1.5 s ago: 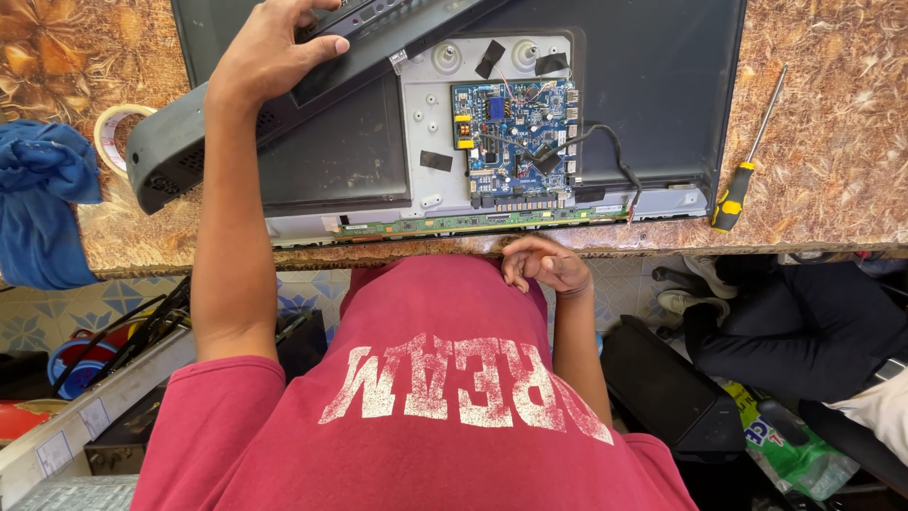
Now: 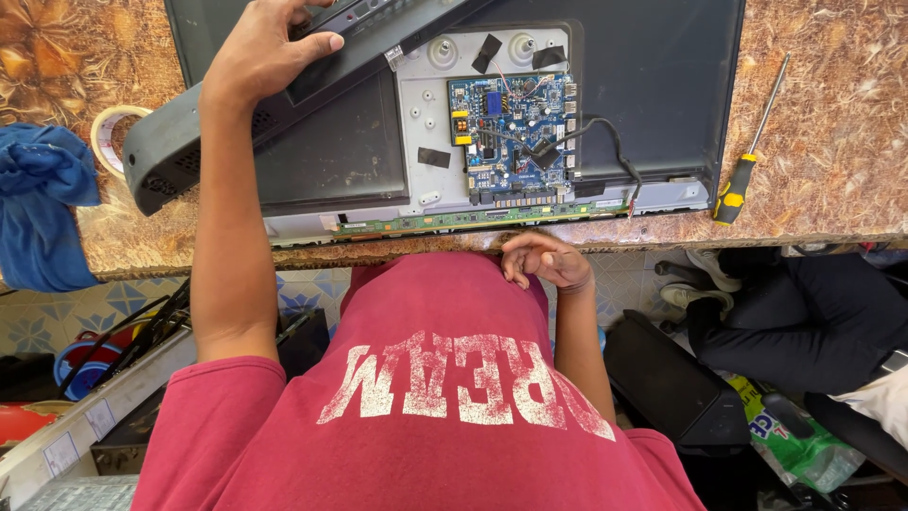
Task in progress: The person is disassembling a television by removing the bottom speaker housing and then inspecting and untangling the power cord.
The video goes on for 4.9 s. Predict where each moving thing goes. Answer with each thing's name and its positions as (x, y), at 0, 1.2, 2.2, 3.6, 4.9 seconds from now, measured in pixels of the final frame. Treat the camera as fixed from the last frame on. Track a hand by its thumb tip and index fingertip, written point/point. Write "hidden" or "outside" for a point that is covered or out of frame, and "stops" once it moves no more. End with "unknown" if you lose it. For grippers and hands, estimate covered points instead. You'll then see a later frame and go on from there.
long dark grey TV speaker housing: (376, 34) (375, 34) (375, 32) (374, 32) (395, 7)
left hand: (336, 41)/(337, 7) (334, 41)/(327, 13) (334, 39)/outside (334, 38)/outside (324, 43)/(329, 29)
right hand: (543, 259)/(504, 248) (542, 259)/(505, 248) (543, 259)/(505, 249) (542, 260)/(503, 248) (508, 290)/(501, 285)

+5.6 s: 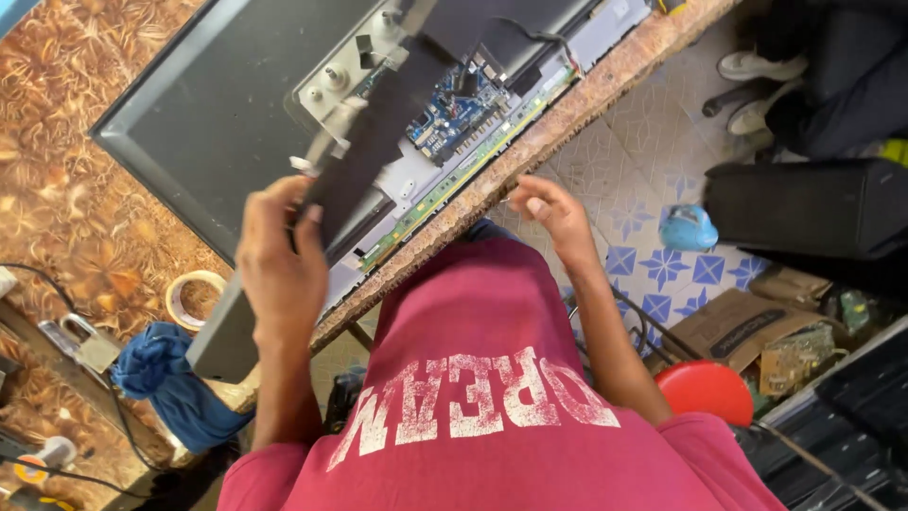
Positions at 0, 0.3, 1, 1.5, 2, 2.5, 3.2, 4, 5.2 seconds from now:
long dark grey TV speaker housing: (366, 149) (476, 161) (494, 206) (496, 194) (493, 188) (490, 187) (489, 186) (487, 184) (484, 179)
thin white cable with connector: (319, 139) (338, 162) (380, 214) (406, 222) (404, 208) (401, 206) (411, 207) stops
left hand: (310, 201)/(301, 181) (402, 227)/(399, 187) (381, 179)/(391, 182) (401, 141)/(395, 152) (396, 133)/(394, 114) (402, 125)/(407, 128) (423, 127)/(417, 129) stops
right hand: (532, 205)/(523, 180) (560, 131)/(497, 93) (551, 143)/(543, 152) (555, 149)/(540, 160) (555, 143)/(539, 153) (556, 139)/(540, 151) (555, 135)/(540, 149) (554, 133)/(539, 145) (546, 122)/(533, 135)

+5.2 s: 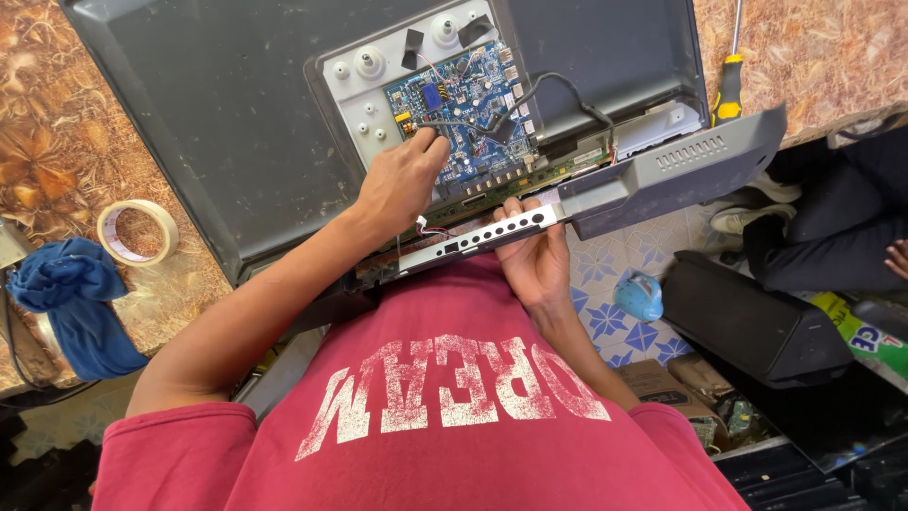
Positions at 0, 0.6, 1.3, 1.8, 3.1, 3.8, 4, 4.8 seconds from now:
long dark grey TV speaker housing: (480, 241) (479, 242) (482, 238) (488, 228) (510, 258) (506, 238) (503, 239) (487, 244)
black power cord with three-pin plug: hidden hidden hidden hidden hidden (581, 497) (581, 497) outside
left hand: (441, 160)/(435, 164) (429, 163)/(435, 166) (428, 165)/(438, 164) (437, 162)/(443, 154) (463, 281)/(483, 261) (433, 277)/(432, 252) unknown
right hand: (559, 217)/(542, 217) (563, 221)/(541, 220) (562, 216)/(540, 216) (563, 211)/(537, 210) (553, 245)/(546, 236) (515, 435)/(513, 437) (550, 476)/(540, 480) outside

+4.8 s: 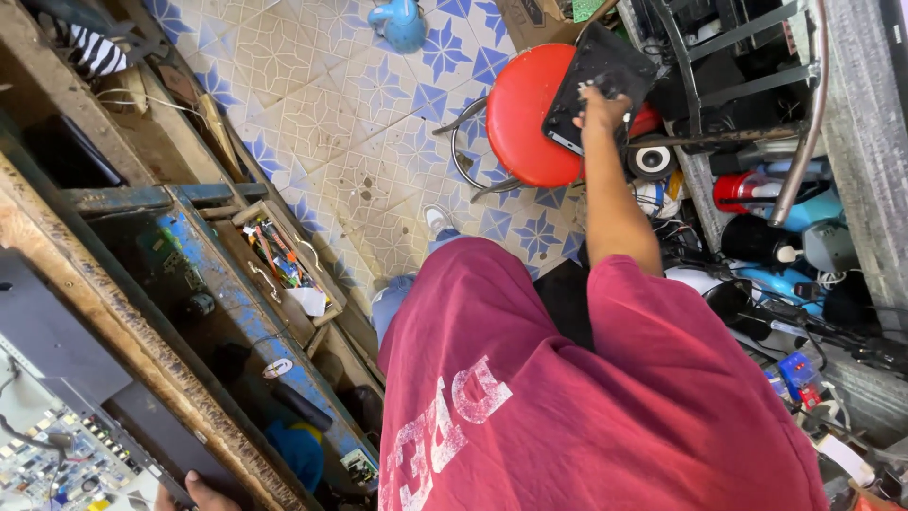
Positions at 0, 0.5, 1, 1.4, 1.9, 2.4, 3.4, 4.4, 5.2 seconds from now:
long dark grey TV speaker housing: (144, 428) (161, 424) (139, 428) (142, 426) (125, 432) (129, 450) (83, 500) (100, 506) (100, 506)
black power cord with three-pin plug: (603, 91) (691, 72) (622, 119) (662, 188) (407, 243) (160, 404) outside outside outside
right hand: (589, 91)/(616, 93) (673, 79)/(711, 73) (608, 117)/(640, 109) (649, 170)/(660, 180) (426, 249)/(425, 206) (210, 406)/(181, 352) outside outside outside

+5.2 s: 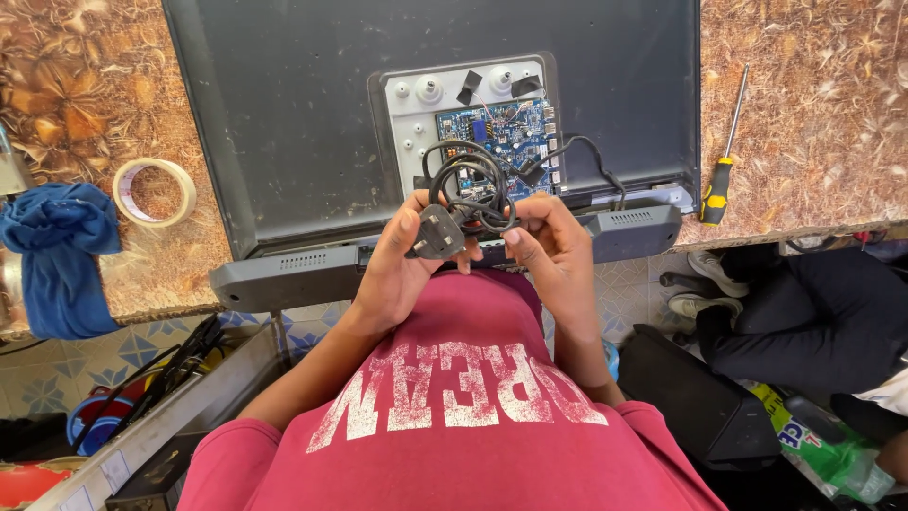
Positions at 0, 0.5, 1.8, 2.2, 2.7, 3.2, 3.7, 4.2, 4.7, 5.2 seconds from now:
black power cord with three-pin plug: (463, 199) (452, 198) (426, 206) (422, 207) (454, 229) (507, 255) (518, 282) (496, 250) (435, 195) (436, 200)
left hand: (407, 213)/(453, 211) (416, 227)/(451, 198) (448, 229)/(446, 203) (449, 223)/(447, 207) (472, 251)/(458, 228) (486, 274)/(486, 267) (504, 289)/(499, 290) (480, 262)/(499, 267) (447, 222)/(446, 190) (468, 234)/(459, 210)
right hand: (510, 227)/(507, 213) (492, 222)/(488, 220) (486, 238)/(486, 242) (505, 238)/(498, 246) (485, 239)/(500, 222) (601, 230)/(621, 227) (743, 281)/(765, 243) (665, 238)/(638, 230) (482, 249)/(469, 251) (479, 235)/(481, 243)

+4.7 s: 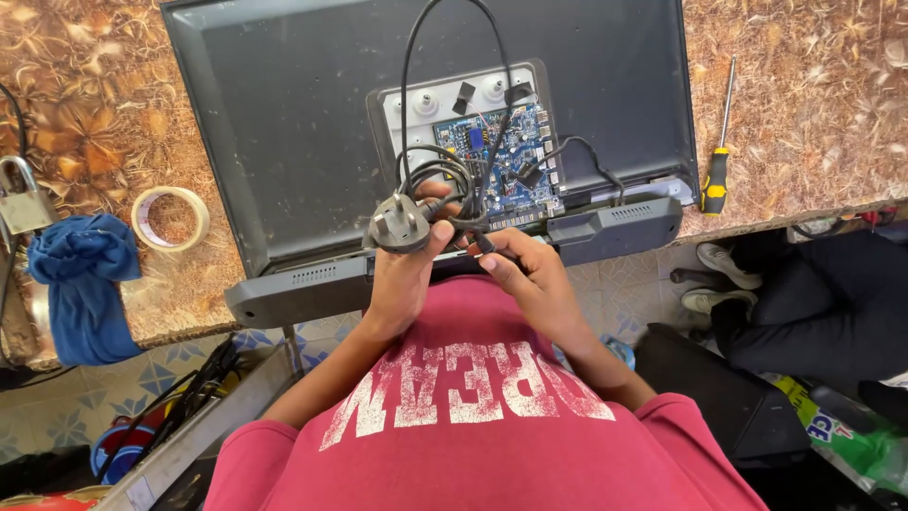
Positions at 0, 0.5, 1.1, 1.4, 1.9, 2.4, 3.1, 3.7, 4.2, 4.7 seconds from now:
black power cord with three-pin plug: (433, 199) (434, 204) (428, 203) (428, 201) (434, 206) (427, 202) (446, 190) (458, 196) (481, 224) (473, 218)
left hand: (446, 224)/(443, 193) (466, 234)/(457, 212) (470, 234)/(456, 199) (459, 227)/(447, 202) (477, 232)/(463, 194) (457, 219)/(437, 200) (473, 219)/(453, 195) (480, 238)/(470, 205) (491, 257)/(484, 229) (488, 252)/(473, 194)
right hand: (481, 248)/(469, 251) (478, 236)/(481, 244) (475, 244)/(473, 259) (480, 247)/(469, 259) (488, 227)/(476, 245) (491, 215)/(471, 195) (487, 219)/(485, 214) (500, 235)/(487, 233) (585, 143)/(567, 150) (685, 129)/(685, 128)

